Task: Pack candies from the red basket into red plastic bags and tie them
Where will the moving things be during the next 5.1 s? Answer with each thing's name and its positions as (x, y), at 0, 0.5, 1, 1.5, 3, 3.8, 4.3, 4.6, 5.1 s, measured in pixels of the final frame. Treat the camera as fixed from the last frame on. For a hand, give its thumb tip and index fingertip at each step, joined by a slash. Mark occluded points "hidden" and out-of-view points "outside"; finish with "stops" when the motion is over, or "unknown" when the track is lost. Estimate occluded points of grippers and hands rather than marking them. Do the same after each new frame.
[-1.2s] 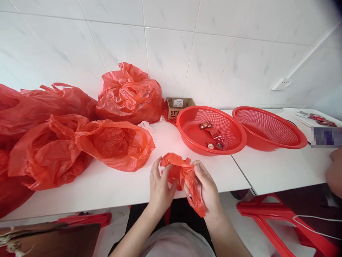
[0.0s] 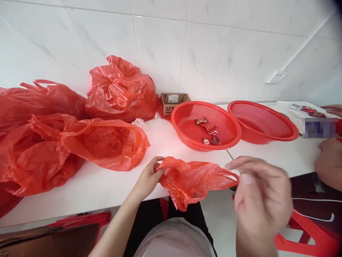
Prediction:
small red plastic bag: (191, 181) (179, 173) (178, 172) (189, 178) (184, 169) (185, 171) (186, 173) stops
red candy with round white logo: (206, 141) (206, 141) (206, 141) (207, 140) (184, 167) stops
dark wrapped candy: (215, 141) (215, 141) (215, 141) hidden (206, 135) (175, 179) stops
red polka-dot candy: (215, 133) (215, 133) (215, 133) (215, 133) hidden (210, 136) (198, 143) (167, 180) (167, 180)
plain red wrapped candy: (209, 127) (209, 127) (209, 127) (209, 127) (209, 127) (209, 127) (202, 132) (199, 134) (194, 137)
left hand: (167, 167)/(168, 161) (146, 167)/(145, 165) (155, 170)/(155, 156) (162, 172)/(158, 158) (155, 170)/(145, 154) (154, 172)/(144, 155) (155, 171)/(146, 154) (155, 169)/(146, 153) (153, 169)/(145, 153)
right hand: (230, 172)/(229, 167) (204, 175)/(193, 163) (201, 175)/(188, 163) (206, 144)/(204, 144) (208, 141)/(206, 139) (208, 143)/(207, 140) (201, 147)/(200, 143) (186, 140)/(185, 137) (195, 143)/(190, 136)

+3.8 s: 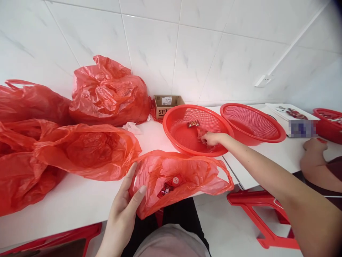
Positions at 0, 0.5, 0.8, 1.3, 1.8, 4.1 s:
small red plastic bag: (178, 180) (179, 182) (178, 183) (178, 184) (176, 181) outside
red polka-dot candy: (204, 140) (191, 150) (158, 192) (158, 192) (158, 192) hidden
plain red wrapped candy: (200, 132) (195, 136) (192, 139) (187, 142) (165, 178) hidden
left hand: (144, 184)/(135, 164) (146, 183)/(137, 163) (145, 181)/(137, 162) (143, 180)/(136, 162) (145, 178)/(136, 160) outside
right hand: (201, 147)/(200, 143) (194, 155)/(194, 150) (179, 146)/(178, 143) (189, 147)/(184, 140) (181, 137)/(177, 131) unknown

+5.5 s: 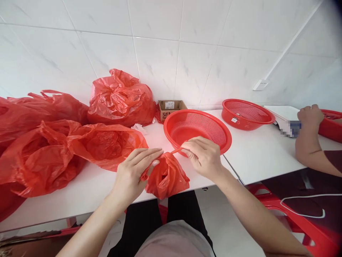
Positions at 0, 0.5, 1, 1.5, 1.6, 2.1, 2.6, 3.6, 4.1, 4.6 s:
small red plastic bag: (167, 176) (169, 183) (168, 180) (169, 177) (169, 176) (168, 179) (166, 177) (165, 173) (160, 182) (167, 174)
left hand: (152, 166)/(162, 157) (151, 165)/(164, 169) (160, 159)/(165, 166) (162, 167)/(166, 157) (162, 166)/(166, 156) (165, 163)/(166, 174) (162, 164)/(166, 156) (165, 158)/(169, 155) (158, 150)/(165, 149) (169, 163)/(166, 160)
right hand: (185, 148)/(182, 151) (182, 146)/(180, 148) (170, 162)/(172, 150) (184, 165)/(175, 161) (181, 166)/(174, 157) (172, 172)/(169, 162) (169, 167)/(166, 160) (172, 157)/(168, 151) (179, 136)/(178, 145) (175, 157)/(177, 157)

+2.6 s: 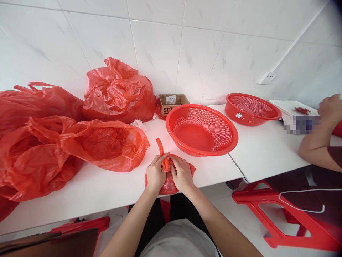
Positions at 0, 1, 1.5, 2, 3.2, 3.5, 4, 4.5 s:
small red plastic bag: (169, 176) (169, 173) (165, 184) (173, 177) (162, 182) (167, 185) (160, 185) (157, 193)
left hand: (164, 162)/(169, 154) (169, 157)/(173, 153) (162, 150)/(169, 148) (175, 164)/(171, 161) (168, 158)/(166, 154) (170, 164)/(170, 157) (163, 164)/(168, 157) (163, 172)/(162, 168)
right hand: (172, 165)/(169, 158) (176, 156)/(171, 149) (186, 134)/(184, 144) (182, 159)/(184, 157) (174, 160)/(173, 157) (173, 169)/(175, 168) (170, 169)/(168, 165) (168, 180)/(170, 176)

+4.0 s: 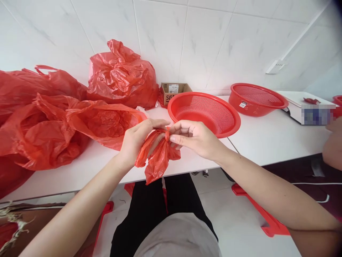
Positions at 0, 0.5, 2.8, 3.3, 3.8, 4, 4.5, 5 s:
red plastic basket with white label: (258, 99) (258, 99) (258, 99) (258, 99) (258, 99) (258, 99) (256, 99) (272, 48)
red plastic basket: (204, 115) (204, 115) (204, 115) (204, 115) (204, 115) (204, 115) (204, 115) (233, 101)
small red plastic bag: (160, 153) (157, 161) hidden hidden hidden hidden hidden hidden
left hand: (163, 137)/(168, 128) (163, 144)/(163, 140) unknown
right hand: (170, 139)/(168, 136) (167, 149)/(169, 146) (179, 159)/(182, 160) (179, 160)/(176, 160) (253, 106)/(260, 98) (249, 106)/(261, 96) (253, 106)/(259, 107) (279, 72)/(289, 73)

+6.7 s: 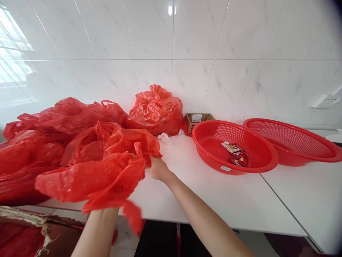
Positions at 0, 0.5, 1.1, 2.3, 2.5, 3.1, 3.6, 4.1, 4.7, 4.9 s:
small red plastic bag: (150, 178) (158, 203) (190, 181) (191, 185) (189, 194) (194, 195) (199, 197) (199, 195) (194, 191) (198, 189)
white and orange candy packet: (229, 147) (229, 147) (229, 147) (229, 147) (229, 147) (227, 146) (202, 177) (208, 180) (208, 180) hidden
dark red candy packet: (241, 157) (241, 157) (241, 157) (241, 157) (241, 157) (241, 157) (241, 157) (241, 157) (236, 149) (212, 173)
right hand: (145, 168)/(144, 157) (184, 190)/(180, 186) (206, 186)/(204, 183) (211, 205)/(198, 194) (227, 216)/(212, 215) (228, 152)/(226, 142) (207, 180)/(199, 166) (230, 156)/(224, 150) (231, 147)/(229, 143) (207, 170)/(202, 165)

